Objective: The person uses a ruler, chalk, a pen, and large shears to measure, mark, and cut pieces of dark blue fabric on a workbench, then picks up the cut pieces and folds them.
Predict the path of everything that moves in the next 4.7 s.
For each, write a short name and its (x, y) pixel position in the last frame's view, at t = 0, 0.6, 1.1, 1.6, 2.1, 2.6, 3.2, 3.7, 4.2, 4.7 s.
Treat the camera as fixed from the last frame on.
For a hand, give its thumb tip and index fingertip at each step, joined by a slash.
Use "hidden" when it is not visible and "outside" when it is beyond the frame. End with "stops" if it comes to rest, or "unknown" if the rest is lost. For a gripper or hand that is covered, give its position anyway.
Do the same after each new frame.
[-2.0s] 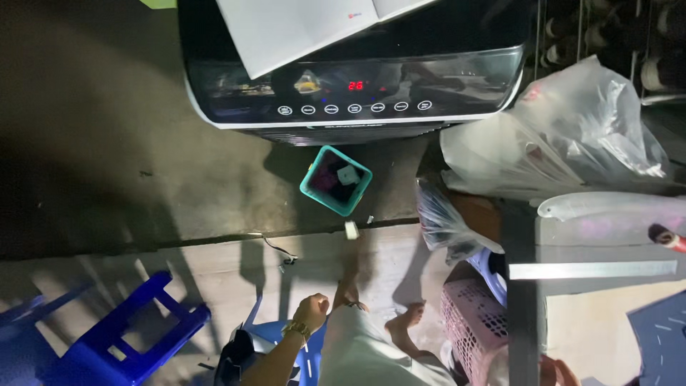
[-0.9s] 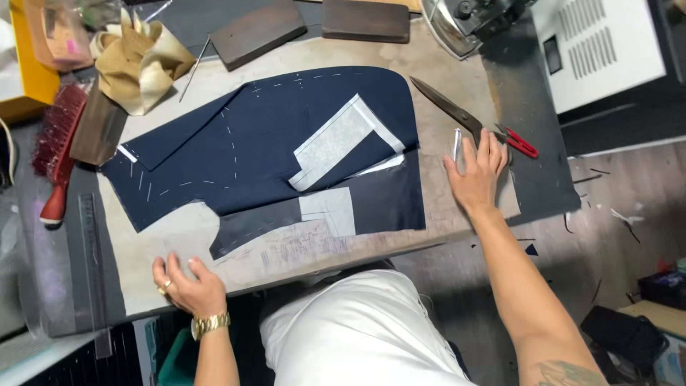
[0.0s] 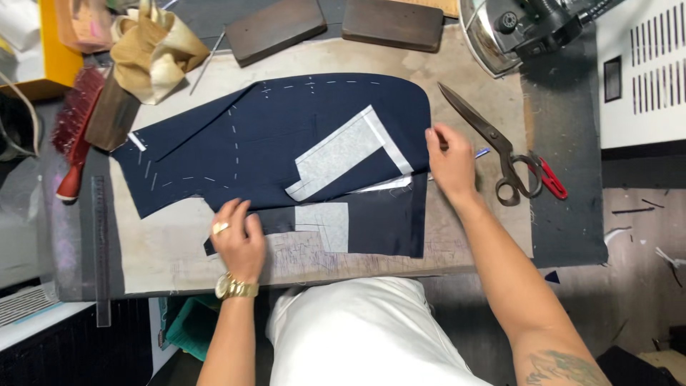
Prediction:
large navy jacket panel with white basting stitches: (284, 155) (282, 150) (284, 142) (277, 141) (286, 142) (301, 154) (305, 163) stops
blue and white pen: (467, 159) (485, 186) stops
left hand: (250, 214)/(249, 202) (302, 204)/(294, 194) (292, 212)/(291, 196) (301, 204)/(295, 192) (291, 192)/(287, 179) (271, 224)/(266, 210) (209, 205)/(208, 197) (242, 165)/(229, 140) (101, 143)/(116, 135) (73, 191)/(67, 180)
right hand: (429, 132)/(433, 125) (414, 146)/(424, 132) (417, 220)/(418, 211) (419, 287)/(420, 282) (461, 207)/(461, 203) (405, 161)/(417, 129) (415, 186)/(427, 175) (363, 155)/(376, 132) (399, 123)/(405, 114) (396, 119)/(403, 110)

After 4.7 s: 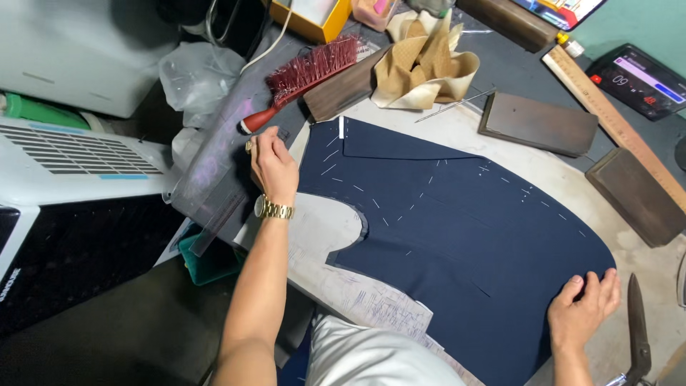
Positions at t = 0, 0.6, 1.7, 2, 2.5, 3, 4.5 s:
large navy jacket panel with white basting stitches: (450, 236) (450, 234) (346, 290) (379, 363) outside outside outside
left hand: (273, 140)/(276, 128) (388, 141)/(383, 116) unknown
right hand: (579, 280)/(587, 273) (579, 279)/(590, 273) outside outside outside outside outside

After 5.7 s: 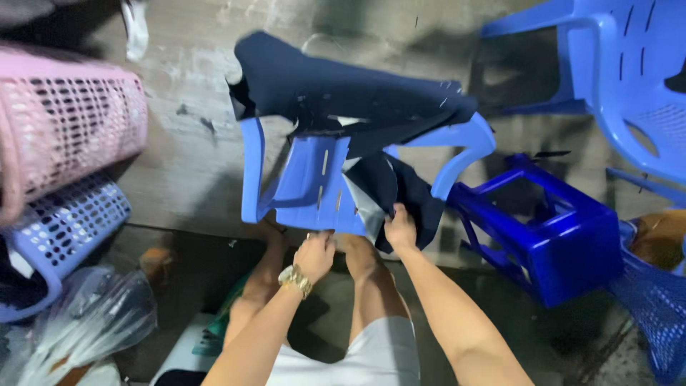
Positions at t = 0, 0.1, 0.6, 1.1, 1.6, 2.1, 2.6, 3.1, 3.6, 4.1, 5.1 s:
tapered navy fabric piece with white interfacing end: (394, 198) (387, 199) (433, 218) (436, 212) (341, 263) outside outside outside outside outside (294, 187)
navy fabric panel with white interfacing along its edges: hidden hidden hidden hidden (341, 203) (341, 203) (341, 203) (341, 203) (341, 203) (341, 203) (382, 213)
left hand: (335, 242)/(333, 234) (338, 235)/(337, 230) (357, 195)/(358, 199) (328, 181)/(331, 178) (242, 294)/(257, 288) unknown
right hand: (388, 215)/(397, 206) (395, 211)/(401, 205) (481, 259)/(483, 254) (441, 315)/(455, 325) (245, 368)/(247, 363) unknown

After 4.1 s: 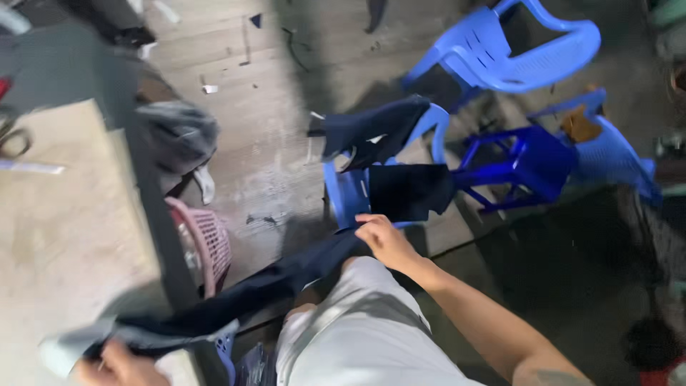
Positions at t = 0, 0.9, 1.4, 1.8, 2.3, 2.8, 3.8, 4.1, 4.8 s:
tapered navy fabric piece with white interfacing end: (252, 295) (395, 212) hidden hidden hidden hidden hidden hidden hidden
navy fabric panel with white interfacing along its edges: (409, 191) (465, 219) (288, 209) outside (96, 248) (19, 250) (19, 250) (19, 250) (31, 280)
left hand: (112, 339)/(68, 341) (329, 238)/(324, 222) (278, 321)/(267, 321) outside (114, 362)/(84, 376) outside outside outside outside
right hand: (360, 233)/(363, 242) (438, 226)/(444, 225) (295, 217)/(274, 199) outside outside outside outside (13, 27)/outside (45, 161)/(24, 103)

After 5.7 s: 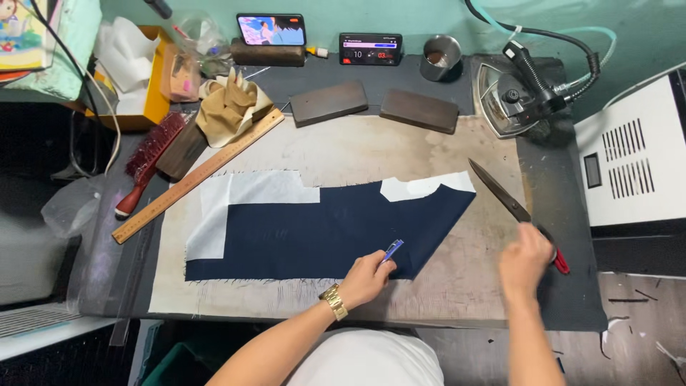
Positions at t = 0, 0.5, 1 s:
blue and white pen: (391, 251) (436, 246) (296, 133)
red thread snips: (560, 261) (536, 247) (312, 134)
left hand: (392, 264)/(389, 275) (441, 254)/(445, 259) (313, 133)/(320, 136)
right hand: (512, 243)/(509, 231) (529, 262)/(532, 264) (522, 227)/(529, 224)

